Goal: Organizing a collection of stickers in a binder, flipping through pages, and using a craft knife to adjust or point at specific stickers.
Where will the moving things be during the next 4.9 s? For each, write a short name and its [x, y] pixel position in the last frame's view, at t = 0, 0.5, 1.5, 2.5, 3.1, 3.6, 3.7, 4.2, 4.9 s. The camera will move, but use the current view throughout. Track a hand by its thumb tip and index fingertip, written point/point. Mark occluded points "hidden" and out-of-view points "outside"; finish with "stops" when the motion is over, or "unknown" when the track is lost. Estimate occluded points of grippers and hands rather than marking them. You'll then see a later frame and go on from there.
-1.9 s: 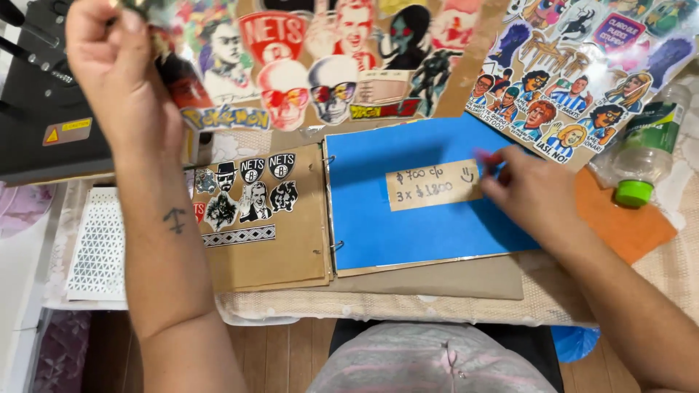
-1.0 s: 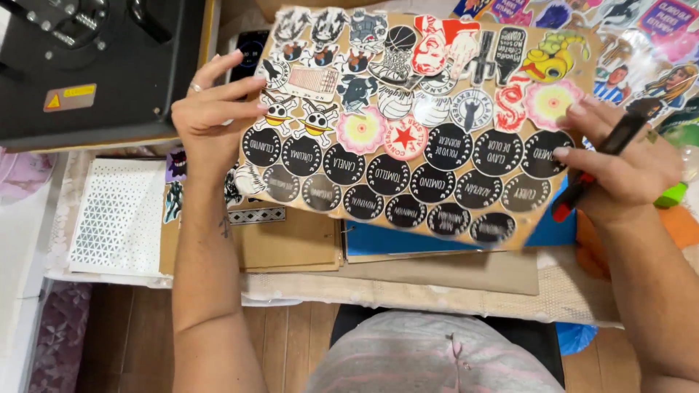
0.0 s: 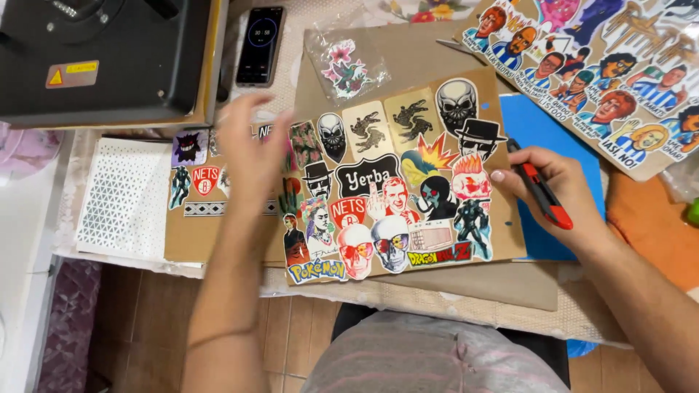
double-sided cardboard sticker page with Yerba and spice labels: [393, 183] [393, 185] [398, 198] [394, 200] [387, 194] [390, 196] [390, 195] [399, 195] [391, 195]
red and black craft knife: [538, 188] [561, 170] [600, 174] [586, 176] [578, 151] [598, 173] [605, 174] [612, 204] [591, 191]
left hand: [290, 110]/[273, 100] [485, 105]/[451, 93] [503, 136]/[490, 133] [498, 142]/[487, 141] [456, 92]/[478, 76] [487, 180]/[496, 182] [481, 193]/[490, 184] [495, 197]/[498, 201] [485, 188]/[491, 193]
right hand: [495, 175]/[504, 174] [532, 146]/[541, 117] [525, 151]/[528, 151] [516, 150]/[520, 155] [513, 163]/[514, 177] [528, 182]/[534, 194] [532, 183]/[535, 195] [534, 195]/[537, 205] [521, 188]/[522, 195]

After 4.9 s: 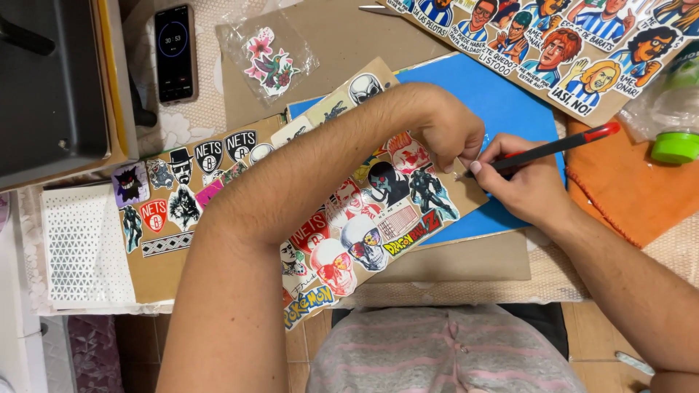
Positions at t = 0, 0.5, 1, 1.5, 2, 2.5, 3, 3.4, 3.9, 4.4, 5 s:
double-sided cardboard sticker page with Yerba and spice labels: [349, 193] [349, 194] [348, 193] [340, 199] [338, 197] [317, 213] [293, 97] [475, 33] [461, 99] [440, 115] [437, 122]
red and black craft knife: [546, 150] [539, 154] [577, 116] [487, 106] [478, 143] [478, 143] hidden hidden hidden hidden hidden
left hand: [441, 165]/[450, 169] [440, 170]/[448, 170] [447, 175]/[451, 175] [317, 196]/[304, 149] [238, 286]/[242, 259] [236, 275]/[227, 249] unknown
right hand: [475, 161]/[478, 168] [472, 164]/[476, 169] [516, 124]/[514, 157] [468, 130]/[480, 114] [383, 81]/[391, 63] [381, 91]/[385, 72] [348, 142]/[370, 96] [584, 40]/[580, 16] [536, 156]/[544, 153] [536, 171]/[535, 184] [534, 178]/[528, 237]

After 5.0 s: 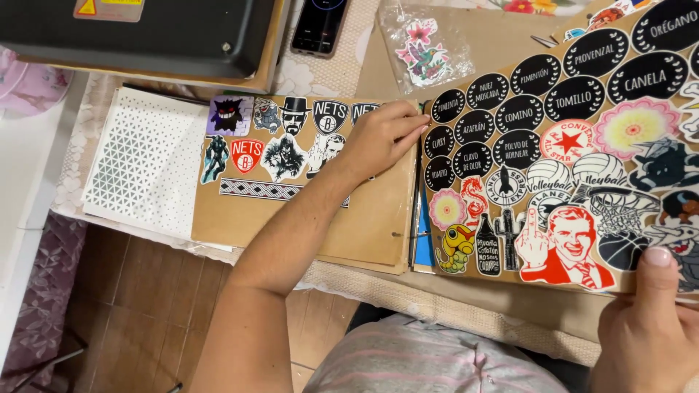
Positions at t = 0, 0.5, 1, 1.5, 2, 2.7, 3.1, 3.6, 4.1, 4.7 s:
double-sided cardboard sticker page with Yerba and spice labels: [590, 164] [584, 168] [580, 173] [571, 184] [562, 189] [548, 200] [546, 203] [548, 197] [547, 201] [549, 196]
left hand: [424, 128]/[430, 120] [425, 132]/[430, 122] [428, 125]/[428, 120] [419, 126]/[425, 128] [409, 241]/[411, 229] [411, 230]/[418, 220] [408, 228]/[410, 225] [408, 227]/[409, 223] [410, 233]/[415, 225] [408, 247]/[428, 235]
right hand: [660, 248]/[631, 302] [652, 250]/[623, 285] [641, 245]/[636, 247] [597, 263]/[569, 274] [436, 234]/[434, 230] [414, 240]/[413, 247] [420, 241]/[422, 242] [465, 242]/[468, 235] [420, 244]/[431, 225] [447, 344]/[448, 279]

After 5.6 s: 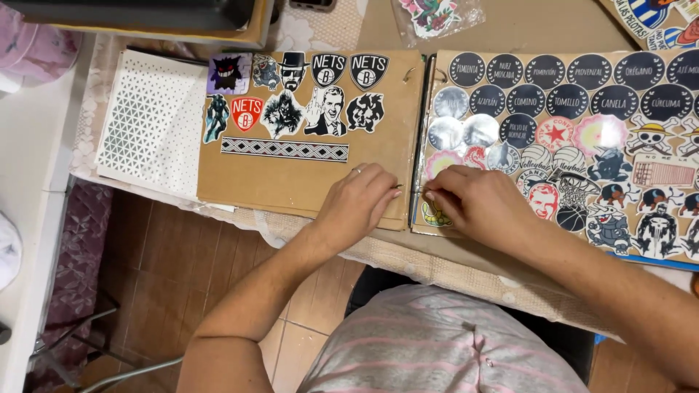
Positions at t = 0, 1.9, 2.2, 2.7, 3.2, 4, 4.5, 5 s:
left hand: [398, 192]/[395, 187] [388, 198]/[386, 191] [388, 198]/[385, 191] [390, 196]/[386, 191] [397, 199]/[400, 193] [399, 197]/[399, 193] [402, 203]/[406, 202] [409, 89]/[408, 88]
right hand: [435, 196]/[431, 193] outside outside unknown

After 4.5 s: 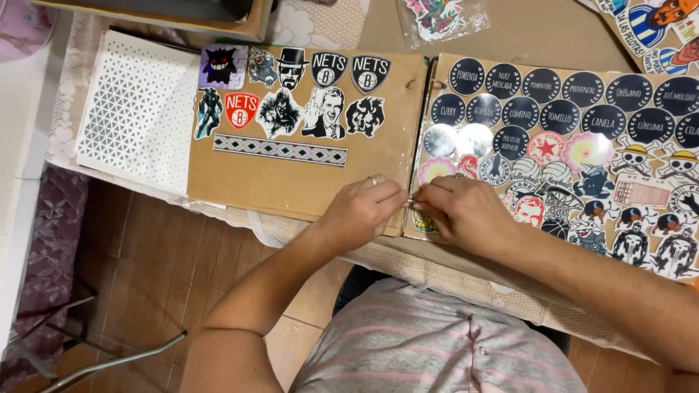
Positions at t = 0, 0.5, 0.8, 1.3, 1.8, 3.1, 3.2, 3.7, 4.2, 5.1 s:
double-sided cardboard sticker page with Yerba and spice labels: [562, 164] [562, 164] [562, 164] [562, 164] [540, 170] [421, 129] [390, 127] [325, 144] [289, 136] [242, 59]
red and black craft knife: hidden hidden hidden hidden hidden [631, 149] [631, 149] [597, 111] [510, 22] outside
left hand: [399, 203]/[403, 202] [410, 88]/[409, 87] [421, 91]/[416, 93] [423, 94]/[431, 90] [420, 100]/[426, 96] [347, 132]/[351, 120] [311, 140]/[313, 125] [228, 156]/[232, 146] [169, 129]/[171, 115] [57, 44]/[63, 24]
right hand: [420, 207]/[423, 206] [441, 88]/[439, 82] [439, 90]/[443, 91] [514, 97]/[534, 54] [633, 224]/[694, 188] [597, 218]/[659, 169] [599, 202]/[656, 159] [592, 128]/[610, 139] [503, 47]/[527, 39] outside

